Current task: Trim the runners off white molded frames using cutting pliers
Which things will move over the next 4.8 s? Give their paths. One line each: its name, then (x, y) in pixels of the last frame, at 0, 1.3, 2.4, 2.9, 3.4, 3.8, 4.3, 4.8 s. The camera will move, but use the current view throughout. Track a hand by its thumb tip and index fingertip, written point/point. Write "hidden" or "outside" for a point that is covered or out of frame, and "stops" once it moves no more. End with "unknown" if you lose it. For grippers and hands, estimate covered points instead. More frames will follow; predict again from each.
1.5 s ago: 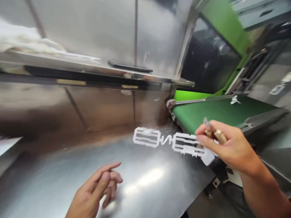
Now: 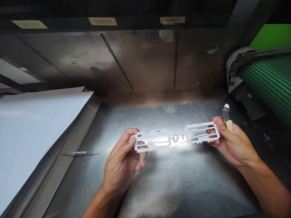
cutting pliers: (227, 119) (221, 130) hidden hidden hidden (229, 124) stops
white molded frame: (153, 140) (147, 133) (147, 137) (146, 137) (147, 136) stops
white molded frame: (202, 133) (189, 133) (188, 127) (188, 128) (194, 127) stops
white curved plastic runner: (178, 137) (168, 127) (170, 131) (169, 131) (172, 130) (168, 131) stops
left hand: (137, 136)/(140, 137) (134, 128)/(142, 124) (124, 135)/(142, 126) (124, 135)/(142, 126) (126, 134)/(141, 128) (131, 132)/(140, 130) (135, 132)/(140, 131) (134, 132)/(141, 132)
right hand: (216, 119)/(215, 128) (203, 131)/(203, 132) unknown

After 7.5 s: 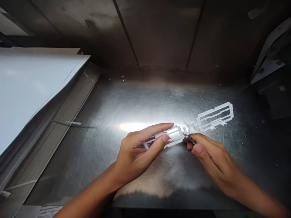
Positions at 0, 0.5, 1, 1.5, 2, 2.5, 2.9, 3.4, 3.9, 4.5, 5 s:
cutting pliers: (191, 139) (191, 140) (191, 140) (192, 138) (183, 139) (220, 136) (217, 138) (201, 130) (201, 131) (202, 132) (203, 132)
white molded frame: (164, 139) (166, 139) (166, 138) (167, 137) (158, 134) (156, 148) (155, 160) (150, 150) (153, 157) stops
white molded frame: (215, 117) (217, 116) (215, 116) (181, 113) (177, 115) (180, 128) (182, 135) (164, 117) (171, 126) stops
white curved plastic runner: (190, 128) (189, 127) (188, 127) (180, 130) (179, 130) (201, 136) (201, 137) (195, 107) (203, 118) stops
left hand: (166, 137)/(173, 127) (167, 137)/(173, 128) (168, 135)/(173, 127) (171, 133)/(173, 126) (163, 130)/(163, 122) (166, 127)/(160, 138) (169, 132)/(164, 141) (153, 121)/(148, 133) (158, 127)/(153, 138) (158, 128)/(154, 139) (159, 129)/(155, 141)
right hand: (192, 144)/(187, 152) (192, 143)/(190, 155) (192, 148)/(191, 155) (193, 142)/(192, 150) (183, 140)/(177, 134) (205, 137)/(204, 130) (207, 139)/(203, 136) (206, 134)/(198, 145) (203, 135)/(197, 146) (205, 134)/(204, 149) (205, 136)/(206, 151)

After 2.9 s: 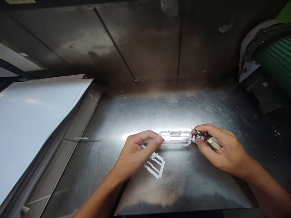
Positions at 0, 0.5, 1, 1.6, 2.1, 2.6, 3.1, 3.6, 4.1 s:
cutting pliers: (206, 137) (192, 131) (191, 132) (192, 133) (193, 133) (193, 133) (194, 141) (193, 147) (198, 131)
white molded frame: (153, 163) (148, 155) (151, 161) (152, 162) (153, 162) (153, 160) (154, 161) (156, 162) (155, 156)
white molded frame: (175, 138) (159, 124) (165, 131) (165, 132) (166, 132) (166, 130) (167, 134) (166, 137) (165, 125)
white curved plastic runner: (195, 138) (183, 112) (192, 120) (193, 121) (192, 121) (246, 109) stops
left hand: (164, 136)/(161, 145) (148, 128)/(146, 140) (153, 133)/(151, 144) (154, 134)/(151, 145) (155, 135)/(153, 146) (156, 133)/(152, 144) (159, 133)/(153, 145) (162, 134)/(158, 145) (156, 129)/(151, 140)
right hand: (198, 139)/(193, 137) (194, 135)/(192, 145) (192, 136)/(190, 146) (193, 135)/(196, 149) (193, 137)/(198, 150) (196, 135)/(198, 151) (199, 139)/(186, 156) (201, 145)/(186, 164) (201, 132)/(191, 145)

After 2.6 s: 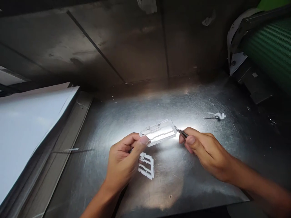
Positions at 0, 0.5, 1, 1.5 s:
cutting pliers: (182, 133) (184, 142) (182, 148) (188, 130)
white molded frame: (158, 132) (159, 137) (158, 139) (156, 127)
left hand: (146, 136)/(144, 148) (148, 136)/(146, 149) (152, 137)/(150, 148) (145, 132)/(143, 144)
right hand: (184, 135)/(190, 151) (187, 139)/(178, 157) (188, 145)/(177, 166) (190, 132)/(183, 145)

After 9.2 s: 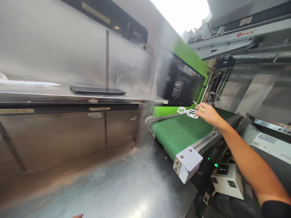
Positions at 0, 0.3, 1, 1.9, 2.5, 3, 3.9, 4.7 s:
cutting pliers: (199, 107) (180, 154) (126, 176) outside outside outside (114, 192) (109, 167)
white molded frame: (181, 111) outside outside outside outside outside outside outside
white molded frame: (193, 113) (163, 177) (105, 178) (116, 182) (109, 188) (96, 190) (96, 190) (103, 185)
right hand: (193, 111)/(195, 110) (167, 167)/(171, 162) (121, 178)/(120, 180) outside outside outside (111, 200)/(111, 189) (108, 171)/(105, 171)

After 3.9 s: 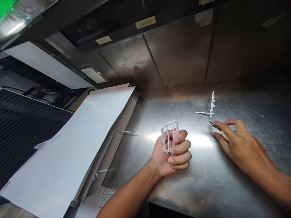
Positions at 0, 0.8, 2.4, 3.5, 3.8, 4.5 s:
cutting pliers: (218, 128) (218, 101) hidden (279, 141) (264, 137) (223, 137)
white molded frame: (170, 136) (180, 151) (166, 140) (188, 155) (190, 155) (181, 152)
white molded frame: (212, 104) (216, 115) hidden (214, 137) (210, 145) (194, 130)
left hand: (178, 130)/(174, 144) (186, 132)/(183, 147) (178, 124)/(187, 133) (191, 142)/(194, 127) (192, 148)/(205, 144) (190, 130)/(186, 133)
right hand: (216, 133)/(214, 123) (216, 105)/(211, 103) unknown

